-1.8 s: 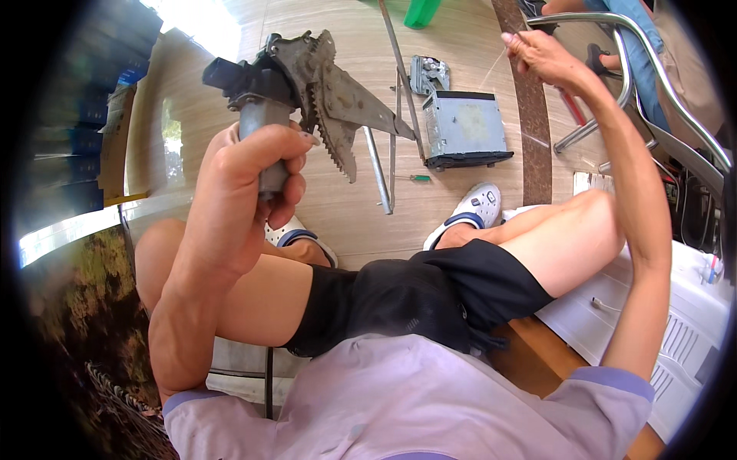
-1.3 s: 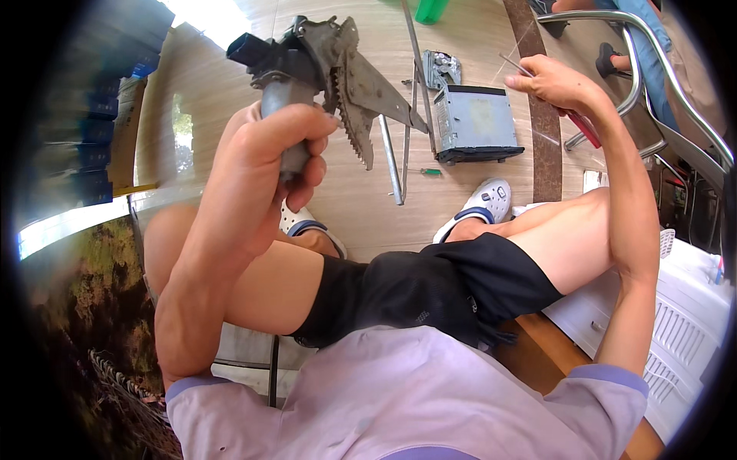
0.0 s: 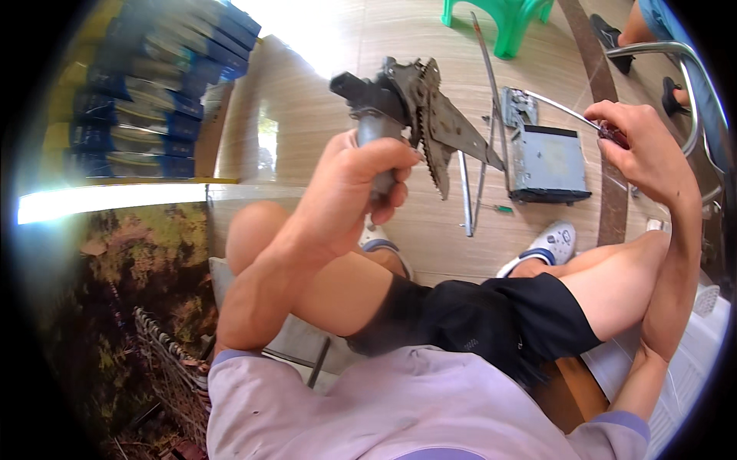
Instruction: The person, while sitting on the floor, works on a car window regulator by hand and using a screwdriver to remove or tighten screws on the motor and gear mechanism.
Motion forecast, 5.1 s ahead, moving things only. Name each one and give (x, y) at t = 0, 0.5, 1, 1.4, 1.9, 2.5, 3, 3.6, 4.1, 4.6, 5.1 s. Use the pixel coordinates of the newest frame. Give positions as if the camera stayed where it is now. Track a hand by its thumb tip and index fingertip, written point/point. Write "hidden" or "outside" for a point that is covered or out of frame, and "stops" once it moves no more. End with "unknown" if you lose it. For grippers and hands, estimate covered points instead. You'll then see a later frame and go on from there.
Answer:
red-handled screwdriver: (593, 124) (514, 90) (521, 93) (523, 92) (522, 91) (523, 92) (525, 96) (542, 90) (532, 77) (541, 75) (538, 77)
small metal screw: hidden (396, 71) (396, 71) (396, 71) (401, 72) (399, 73) (400, 81) (414, 86) (402, 72) (410, 75) (409, 76)
left hand: (410, 147)/(404, 158) (402, 154)/(393, 165) (403, 158)/(401, 158) (404, 160)/(400, 166) (406, 159)/(402, 165) (409, 161)/(400, 169) (411, 173)/(404, 172) (414, 184)/(404, 185) (402, 161)/(389, 176) (407, 166)/(398, 178) (409, 167)/(399, 180)
right hand: (608, 138)/(593, 117) (544, 108)/(533, 84) (547, 113)/(536, 87) (549, 112)/(538, 88) (548, 111)/(537, 88) (549, 111)/(539, 89) (552, 113)/(546, 98) (591, 84)/(580, 46) (595, 56)/(579, 15) (596, 62)/(566, 39) (630, 63)/(586, 24)

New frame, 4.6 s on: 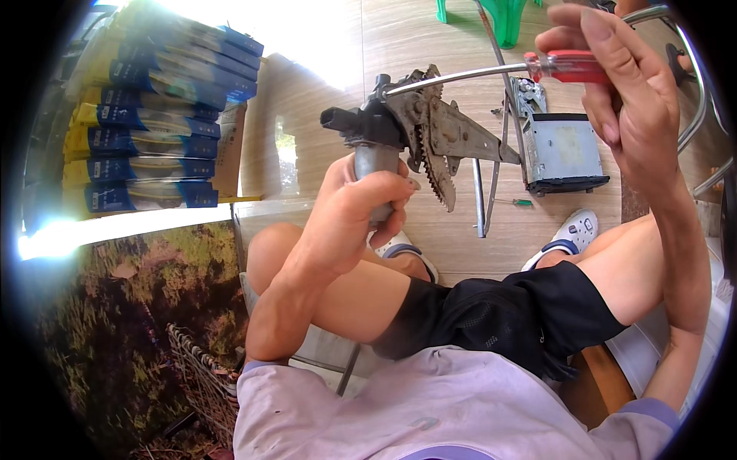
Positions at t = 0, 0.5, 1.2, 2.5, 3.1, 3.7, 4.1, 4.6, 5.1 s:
red-handled screwdriver: (521, 68) (520, 69) (516, 71) (517, 82) (512, 87) (476, 78) (492, 86) (495, 78) (514, 73)
small metal screw: (386, 93) (384, 94) (382, 96) (378, 95) (394, 90) (387, 93) (399, 90) (400, 86) (409, 87)
left hand: (404, 177)/(397, 189) (406, 178)/(399, 191) (405, 184)/(403, 181) (405, 178)/(399, 189) (416, 178)/(408, 184) (416, 178)/(404, 187) (421, 177)/(411, 184) (425, 174)/(410, 181) (430, 174)/(417, 184)
right hand: (574, 42)/(541, 23) (613, 35)/(560, 2) (608, 51)/(565, 13) (561, 92)/(548, 63) (533, 105)/(543, 77) (526, 82)/(509, 62) (498, 92)/(488, 76) (479, 78)/(478, 77) (462, 83)/(468, 80)

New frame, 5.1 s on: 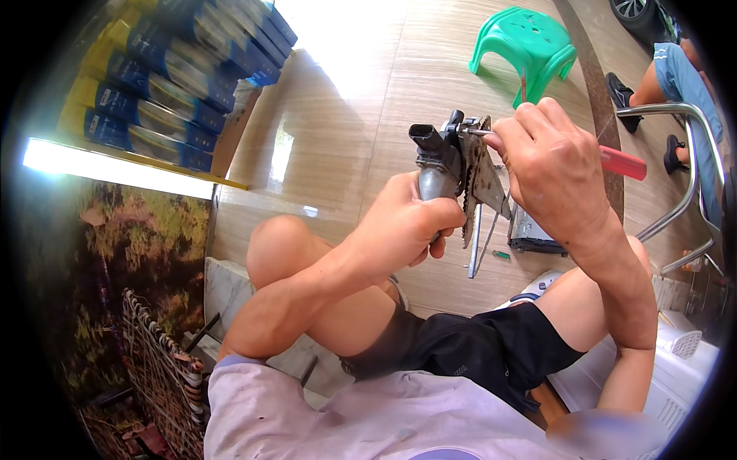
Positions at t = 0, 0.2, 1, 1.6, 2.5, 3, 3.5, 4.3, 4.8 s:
car window regulator with motor: (463, 170) (463, 169) (460, 171) (462, 173) (464, 171) (463, 171) (465, 171) (456, 174) (459, 186)
red-handled screwdriver: (553, 147) (545, 163) (599, 193) (519, 148) (527, 148) (533, 146) (536, 141) hidden hidden
left hand: (462, 210)/(449, 215) (463, 210)/(450, 215) (459, 217)/(447, 221) (463, 217)/(452, 220) (466, 221)/(450, 221) (465, 218)/(450, 220) (464, 221)/(449, 222) (442, 212)/(436, 212) (448, 232)/(440, 230)
right hand: (510, 142)/(515, 141) (513, 143)/(518, 148) (478, 139)/(493, 137) (483, 140)/(485, 123) (483, 143)/(485, 133) (484, 141)/(486, 128) (481, 137)/(481, 138) (559, 176)/(559, 176) (559, 228)/(559, 225)

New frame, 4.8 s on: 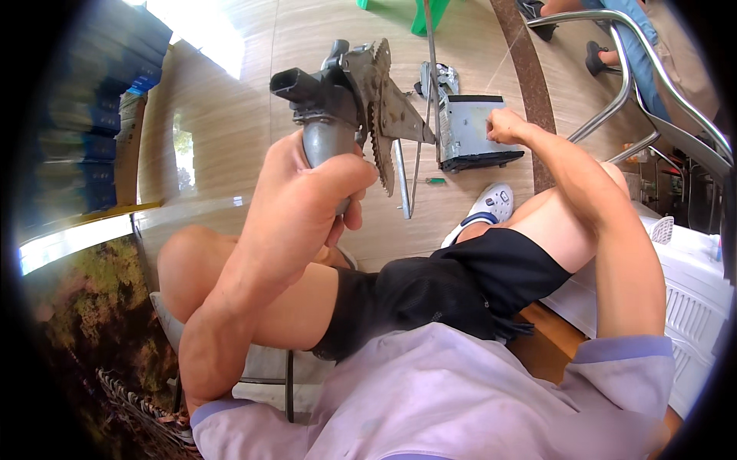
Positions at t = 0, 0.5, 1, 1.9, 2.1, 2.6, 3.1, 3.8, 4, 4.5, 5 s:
car window regulator with motor: (368, 109) (367, 102) (354, 101) (332, 108) (318, 113) (329, 106) (335, 105) (340, 104) (341, 102) (355, 102) (360, 104)
red-handled screwdriver: hidden hidden (525, 111) (500, 71) (476, 55) (442, 78) (445, 76) (452, 68) (465, 58) (462, 71) (493, 66)
small metal screw: hidden hidden hidden hidden hidden hidden hidden hidden (367, 47) (369, 54) (391, 46)
left hand: (370, 168)/(360, 169) (362, 157)/(354, 161) (334, 156)/(327, 159) (314, 169)/(307, 169) (301, 170)/(298, 164) (308, 166)/(303, 159) (317, 169)/(312, 160) (323, 171)/(318, 162) (329, 170)/(324, 164) (343, 179)/(334, 177) (353, 178)/(340, 176)
right hand: (490, 141)/(489, 138) (494, 107)/(497, 109) (491, 74)/(504, 93) (519, 90)/(506, 76) (494, 67)/(482, 58) (458, 92)/(446, 76) (466, 88)/(455, 72) (472, 81)/(463, 63) (495, 76)/(485, 50) (493, 95)/(494, 93) (523, 66)/(519, 40)

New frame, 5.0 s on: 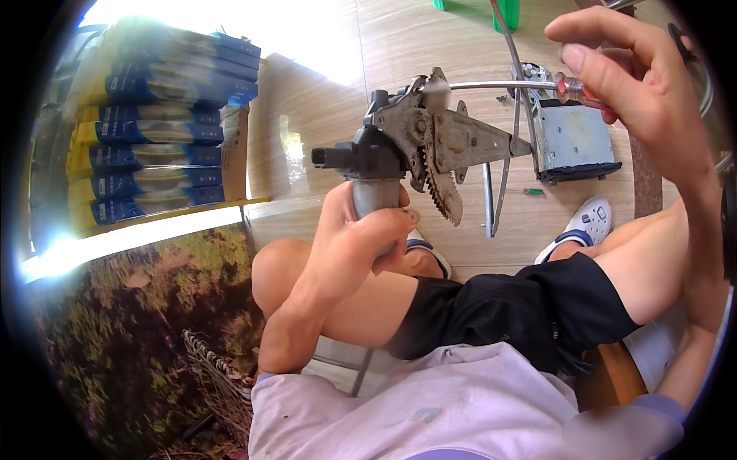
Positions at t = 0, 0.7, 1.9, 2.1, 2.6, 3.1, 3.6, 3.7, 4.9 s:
car window regulator with motor: (417, 138) (407, 136) (388, 145) (384, 144) (381, 148) (383, 147) (383, 148) (383, 149) (391, 152)
red-handled screwdriver: (541, 85) (527, 79) (478, 72) (471, 74) (451, 73) (456, 69) (454, 67) (458, 66) (466, 94)
small metal screw: (417, 89) (402, 86) (371, 103) (369, 103) (360, 112) (360, 113) (357, 114) (363, 112) (376, 108)
left hand: (409, 212)/(403, 206) (400, 201)/(399, 196) (380, 199)/(377, 204) (377, 195)/(375, 196) (374, 196)/(373, 195) (375, 198)/(371, 204) (376, 200)/(372, 207) (377, 199)/(373, 207) (384, 205)/(385, 203)
right hand: (574, 81)/(565, 46) (589, 71)/(560, 20) (528, 45)/(501, 20) (514, 47)/(491, 30) (487, 46)/(473, 12) (488, 64)/(477, 42) (495, 28)/outside (480, 38)/(468, 18) (501, 91)/(479, 79)

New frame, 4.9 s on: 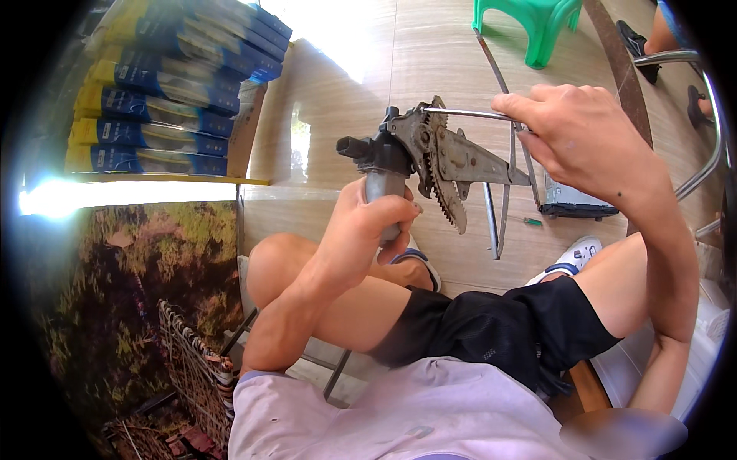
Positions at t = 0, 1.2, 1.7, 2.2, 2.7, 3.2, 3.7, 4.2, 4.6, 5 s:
car window regulator with motor: (426, 155) (458, 155) stops
red-handled screwdriver: (507, 117) (530, 155) (529, 148) (533, 144) stops
small metal screw: (421, 110) (457, 103) (465, 105) stops
left hand: (411, 204)/(409, 203) (441, 201)/(434, 206) (446, 202)/(433, 210) stops
right hand: (539, 123)/(521, 107) (463, 106)/(472, 103) (471, 107)/(474, 109) (475, 108)/(478, 109) (474, 109)/(476, 108) (474, 108)/(477, 109) (474, 107)/(478, 109) (473, 106)/(477, 110) (476, 113)/(476, 106) (477, 106)/(481, 113)

